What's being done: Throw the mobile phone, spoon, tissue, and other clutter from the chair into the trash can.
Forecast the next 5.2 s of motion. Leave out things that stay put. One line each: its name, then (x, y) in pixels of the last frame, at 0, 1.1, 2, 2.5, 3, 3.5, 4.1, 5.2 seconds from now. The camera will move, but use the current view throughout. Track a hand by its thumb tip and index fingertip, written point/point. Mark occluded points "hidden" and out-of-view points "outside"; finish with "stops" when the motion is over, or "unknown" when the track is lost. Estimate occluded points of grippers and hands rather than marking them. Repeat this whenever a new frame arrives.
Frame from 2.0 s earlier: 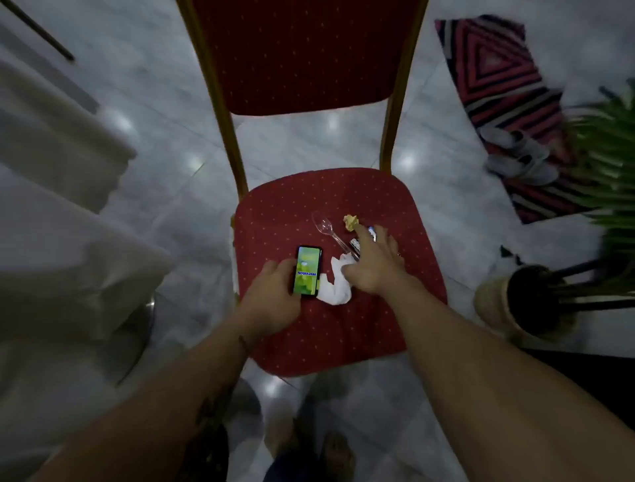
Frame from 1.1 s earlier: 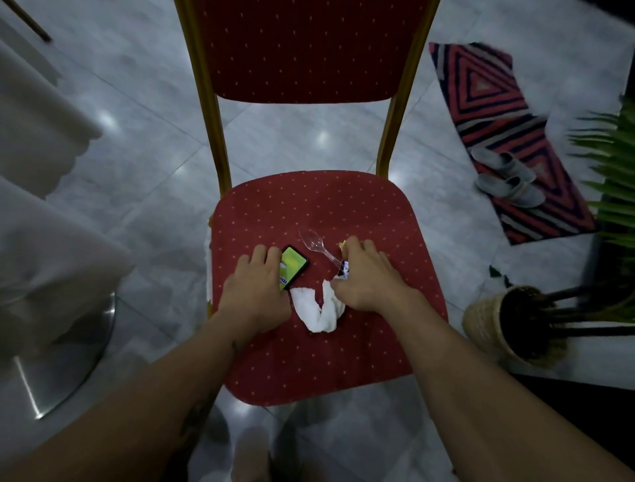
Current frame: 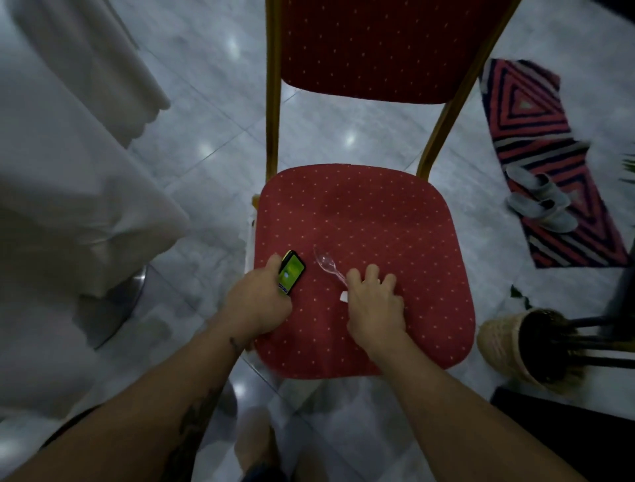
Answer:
mobile phone with green screen: (290, 272) outside hidden hidden hidden hidden hidden hidden
bunch of tissue, plastic spoon and wrappers: (343, 285) outside outside hidden hidden hidden hidden hidden
left hand: (284, 295)/(284, 270) outside outside outside unknown
right hand: (356, 308)/(355, 282) outside outside outside outside unknown

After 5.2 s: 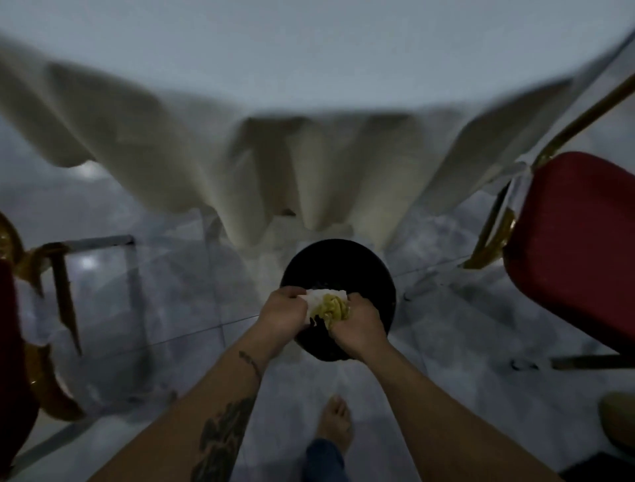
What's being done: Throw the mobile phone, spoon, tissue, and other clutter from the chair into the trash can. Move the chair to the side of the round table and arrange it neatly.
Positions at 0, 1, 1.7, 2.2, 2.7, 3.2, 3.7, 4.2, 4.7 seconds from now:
white tissue with crumpled yellow paper: (326, 306) (328, 292) stops
red chair with gold frame: (575, 244) (575, 244) (575, 244) (575, 244) outside outside outside outside outside
left hand: (302, 310)/(306, 297) (311, 319)/(322, 305) outside unknown
right hand: (328, 318)/(339, 307) (364, 329)/(371, 303) outside unknown

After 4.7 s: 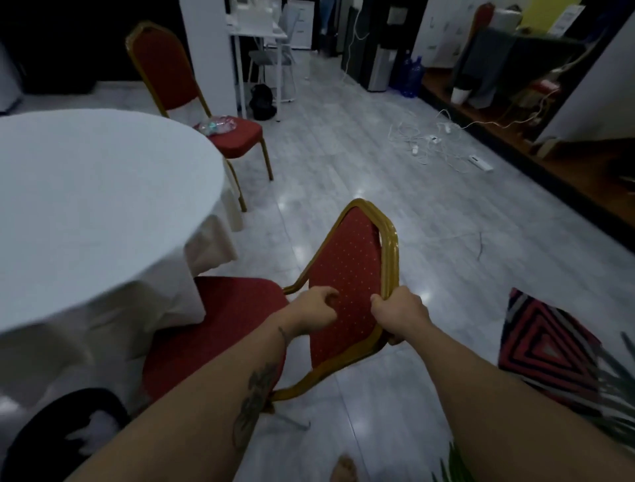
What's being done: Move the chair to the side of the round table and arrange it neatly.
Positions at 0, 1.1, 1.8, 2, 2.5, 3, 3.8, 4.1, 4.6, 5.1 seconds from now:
red chair with gold frame: (288, 313) (240, 329) (223, 324) (221, 322) (225, 314) (223, 321) hidden hidden hidden hidden
left hand: (332, 314)/(338, 293) (297, 394)/(287, 340) (214, 410)/(235, 374) (212, 410)/(232, 370) (231, 386)/(238, 361) (206, 392)/(205, 365) unknown
right hand: (373, 295)/(387, 306) (320, 325)/(317, 295) (271, 345)/(269, 324) (271, 343)/(266, 324) (279, 319)/(271, 303) (270, 344)/(258, 315) outside outside outside outside

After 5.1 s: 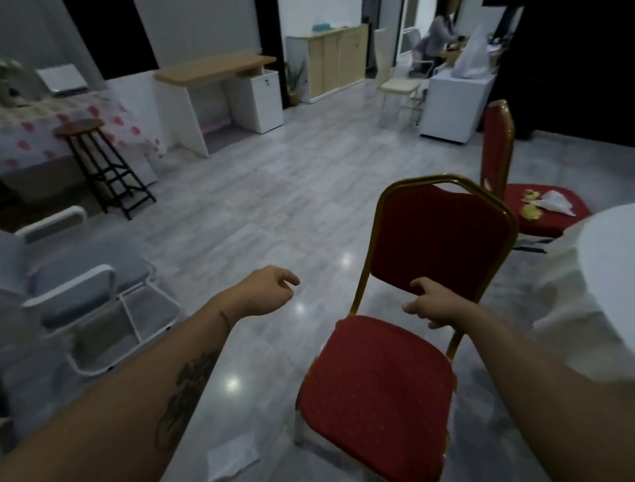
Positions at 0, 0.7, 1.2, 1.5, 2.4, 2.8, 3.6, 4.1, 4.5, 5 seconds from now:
red chair with gold frame: (402, 338) (402, 338) (419, 304) (409, 320) (466, 349) (485, 369) (483, 374) (478, 360) (431, 361) (431, 361)
left hand: (287, 291)/(299, 283) (345, 213)/(355, 211) (389, 192)/(398, 192) (389, 193)/(390, 192) (396, 217)/(392, 227) (425, 271)/(420, 277) (470, 291)/(449, 300) (400, 319)/(398, 326) (257, 342)/(263, 342) (184, 421)/(187, 420)
right hand: (404, 307)/(412, 281) (412, 247)/(436, 241) (420, 185)/(440, 206) (411, 163)/(430, 196) (368, 262)/(386, 248) (414, 337)/(416, 302) (463, 370)/(473, 370) (469, 360)/(486, 360) (285, 317)/(290, 296) (217, 398)/(224, 384)

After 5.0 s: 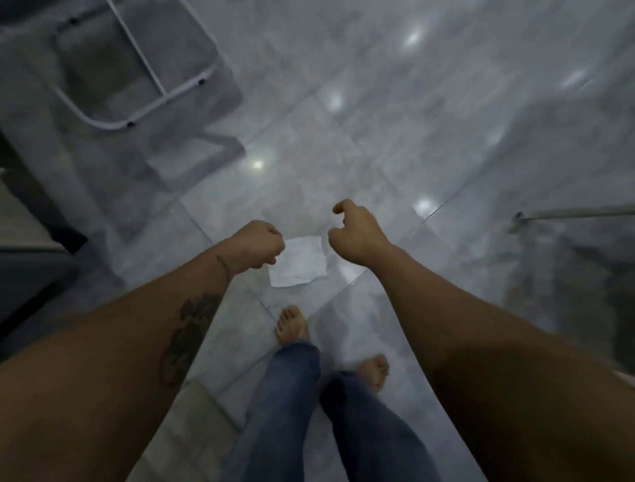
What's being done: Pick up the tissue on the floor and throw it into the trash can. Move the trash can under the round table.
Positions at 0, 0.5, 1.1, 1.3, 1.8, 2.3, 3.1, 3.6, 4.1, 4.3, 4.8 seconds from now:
white tissue sheet: (298, 261) (295, 254) (303, 247) (323, 233) (544, 279) outside outside outside stops
left hand: (278, 252)/(278, 248) (291, 268)/(276, 242) (299, 256)/(298, 250) (314, 241)/(317, 229) (517, 280)/(530, 277) outside outside outside outside outside outside
right hand: (334, 233)/(337, 210) (310, 255)/(316, 234) (316, 255)/(311, 253) (336, 248)/(331, 243) (514, 278)/(521, 277) outside outside outside outside outside outside

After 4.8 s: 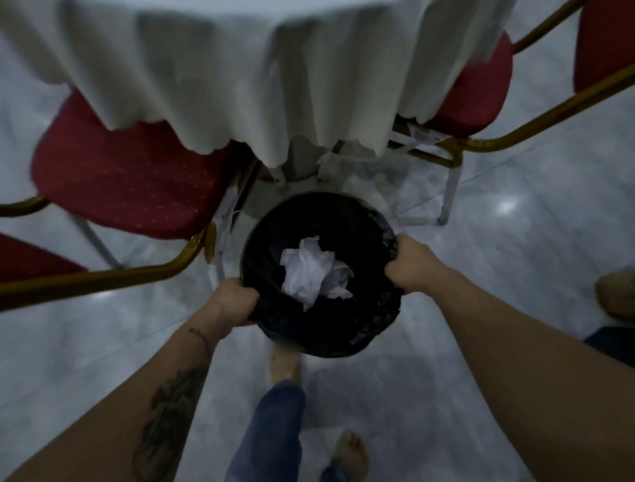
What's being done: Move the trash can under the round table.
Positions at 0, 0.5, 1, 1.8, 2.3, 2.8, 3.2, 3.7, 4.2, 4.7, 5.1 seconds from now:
black trash can: (321, 274) outside outside hidden outside outside outside outside outside outside outside
left hand: (254, 299)/(257, 293) outside unknown
right hand: (388, 266)/(388, 254) outside/(273, 464) unknown

